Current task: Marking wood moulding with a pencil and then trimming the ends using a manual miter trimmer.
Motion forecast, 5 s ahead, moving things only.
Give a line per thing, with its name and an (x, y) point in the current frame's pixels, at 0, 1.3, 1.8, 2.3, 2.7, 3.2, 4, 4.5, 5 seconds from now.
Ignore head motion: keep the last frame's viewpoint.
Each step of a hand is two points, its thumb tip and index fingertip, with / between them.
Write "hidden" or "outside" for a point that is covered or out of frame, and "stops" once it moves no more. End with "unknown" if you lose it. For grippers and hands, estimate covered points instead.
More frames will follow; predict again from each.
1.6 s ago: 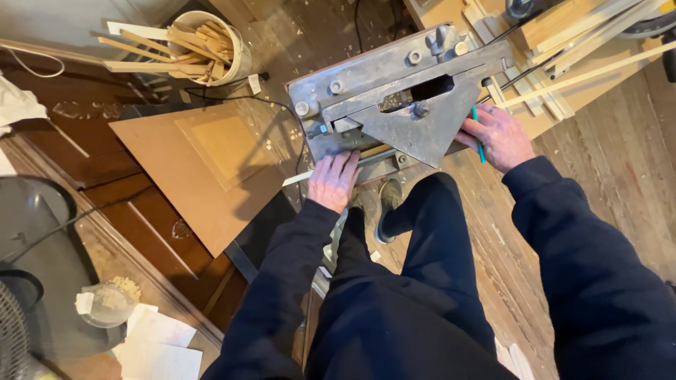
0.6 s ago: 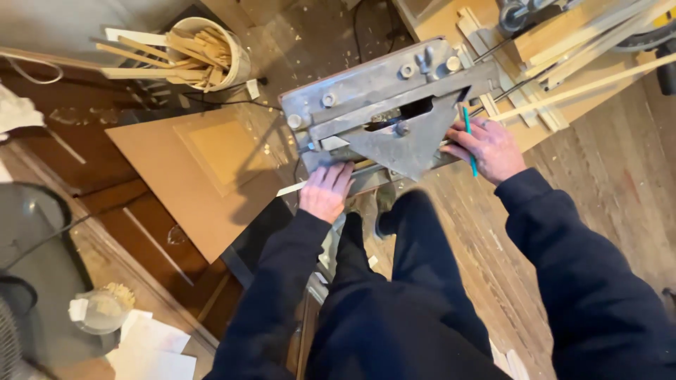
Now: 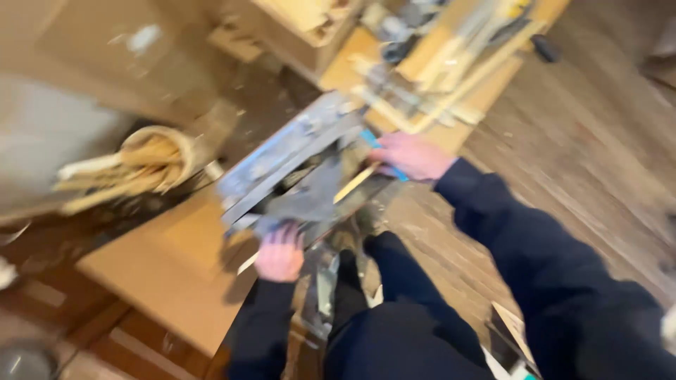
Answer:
teal pencil: (383, 155) (428, 118) (399, 146) (404, 140) (400, 149) (397, 148) stops
short wood moulding piece: (272, 245) (271, 249) (256, 261) (261, 255) (260, 256) (265, 258) (279, 245) stops
right hand: (379, 172)/(376, 163) (403, 111)/(406, 108) (391, 137)/(393, 144) (395, 128)/(391, 130) (394, 136)/(392, 144) (384, 137)/(385, 137) (379, 130)/(377, 132) (370, 144)/(371, 135) (373, 146)/(375, 133)

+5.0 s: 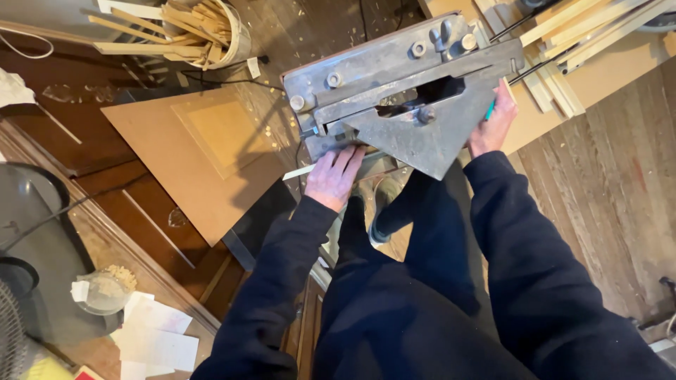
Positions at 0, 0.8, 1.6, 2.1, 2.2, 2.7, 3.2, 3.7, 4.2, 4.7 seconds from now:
short wood moulding piece: (325, 165) (326, 165) (325, 166) (330, 161) (331, 165) (330, 165) (329, 166) (332, 164) (334, 167) (312, 186)
left hand: (349, 174)/(362, 147) (351, 171)/(365, 145) (353, 171)/(366, 144) (353, 171)/(364, 145) (351, 170)/(362, 145) (353, 170)/(367, 144) (353, 171)/(368, 145) (353, 172)/(366, 145) (361, 169)/(364, 148) (322, 195)/(330, 177)
right hand: (471, 98)/(480, 83) (486, 87)/(481, 83) (495, 88)/(482, 93) (490, 84)/(484, 84) (492, 84)/(483, 86) (503, 87)/(486, 88) (499, 87)/(481, 86) (491, 87)/(486, 89) (496, 88)/(487, 99) (497, 107)/(488, 96)

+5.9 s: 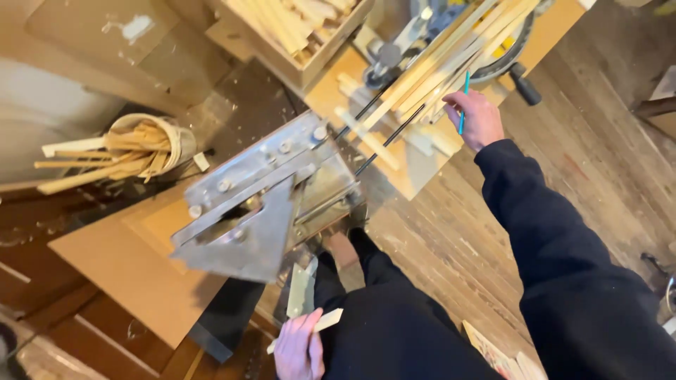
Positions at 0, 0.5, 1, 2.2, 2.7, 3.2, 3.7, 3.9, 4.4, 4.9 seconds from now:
teal pencil: (464, 103) (422, 129) (410, 171) (313, 253) (293, 230) (290, 231) (361, 12) outside (496, 42) (425, 66)
short wood moulding piece: (306, 330) (345, 303) (335, 321) (233, 228) (236, 213) (226, 209) outside outside (461, 6) (397, 88)
left hand: (314, 331)/(315, 313) (353, 301)/(352, 281) (349, 319)/(342, 299) (234, 280)/(220, 226) (230, 257)/(215, 215) (226, 252)/(214, 209) (181, 316)/(152, 272) (240, 350)/(237, 326) (384, 266)/(379, 241) (394, 257)/(390, 239)
right hand: (447, 108)/(445, 99) (410, 136)/(409, 129) (395, 176)/(398, 162) (274, 282)/(258, 234) (256, 254)/(246, 222) (254, 260)/(244, 226) (325, 34)/(333, 14) outside (460, 58)/(464, 38) (425, 75)/(417, 62)

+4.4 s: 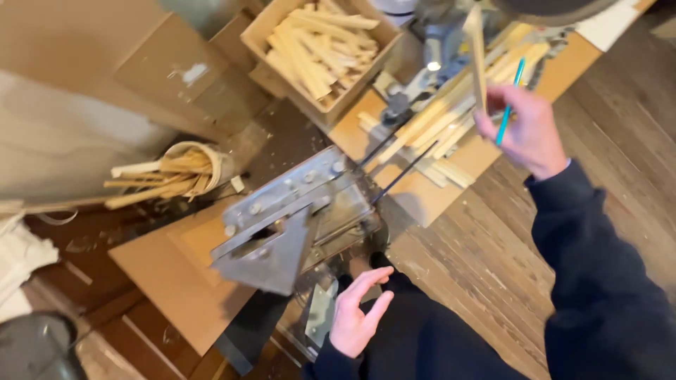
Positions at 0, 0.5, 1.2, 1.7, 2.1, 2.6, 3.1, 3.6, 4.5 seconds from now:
teal pencil: (509, 102) (449, 106) (436, 94) (508, 130) (522, 286) (551, 327) (577, 361) outside outside
short wood moulding piece: (478, 69) (420, 125) (413, 116) (453, 147) (481, 266) (521, 284) (502, 363) outside outside
long wood moulding strip: hidden hidden (481, 78) (530, 101) (477, 306) (439, 363) (431, 361) (445, 376) outside
left hand: (389, 295)/(387, 271) (402, 286)/(400, 268) (397, 297)/(393, 278) (418, 292)/(418, 271) (474, 306)/(473, 263) (398, 298)/(399, 282) (393, 304)/(408, 298) (417, 330)/(426, 314) outside
right hand: (475, 114)/(481, 96) (448, 114)/(441, 103) (443, 102)/(439, 96) (490, 140)/(473, 127) (478, 300)/(474, 277) (521, 307)/(505, 293) (527, 345)/(510, 326) outside outside

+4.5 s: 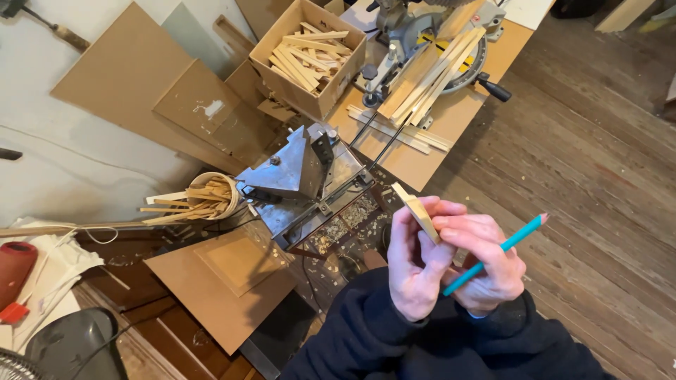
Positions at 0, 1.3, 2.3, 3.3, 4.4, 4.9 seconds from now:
teal pencil: (495, 254) (448, 177) (440, 178) (434, 189) (435, 191) (442, 217)
short wood moulding piece: (425, 220) (407, 245) (405, 242) (400, 241) (398, 243) (391, 225)
long wood moulding strip: (435, 237) (424, 262) (422, 261) (419, 261) (420, 264) (418, 258)
left hand: (452, 243)/(432, 201) (407, 272)/(428, 228) (404, 274)/(424, 195) (403, 276)/(415, 204) (400, 280)/(425, 214) (399, 256)/(407, 209)
right hand: (425, 241)/(449, 227) (414, 245)/(384, 198) (407, 249)/(382, 215) (398, 244)/(377, 206) (398, 245)/(381, 219) (376, 242)/(366, 213)

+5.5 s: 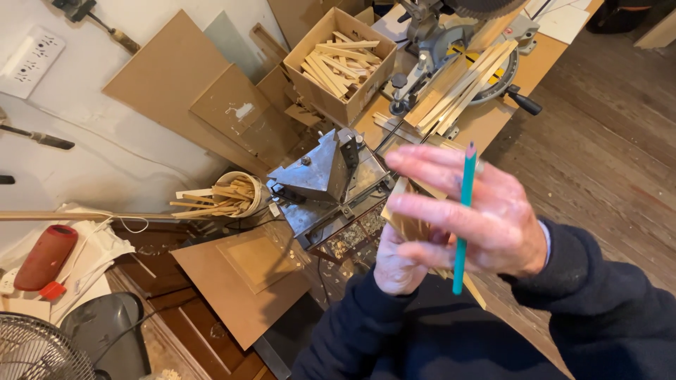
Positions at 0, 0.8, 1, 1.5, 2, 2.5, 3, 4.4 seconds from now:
teal pencil: (465, 218) (466, 212) (473, 211) (528, 200) (525, 206) (471, 196) (467, 198) (504, 247)
short wood moulding piece: (407, 216) (411, 204) (419, 203) (460, 187) (363, 149) (361, 131) (355, 141) (299, 190)
long wood moulding strip: (437, 260) (444, 247) (447, 249) (456, 206) (389, 165) (387, 141) (381, 155) (445, 182)
left hand: (419, 240)/(427, 199) (434, 246)/(410, 208) (446, 235)/(414, 203) (485, 218)/(447, 187) (360, 142)/(343, 120) (374, 127)/(344, 110) (358, 136)/(334, 116) (372, 196)/(366, 162)
right hand: (397, 252)/(397, 193) (403, 218)/(403, 184) (407, 209)/(413, 180) (453, 179)/(472, 160) (465, 218)/(472, 174) (431, 192)/(438, 173) (423, 202)/(431, 174) (473, 220)/(460, 206)

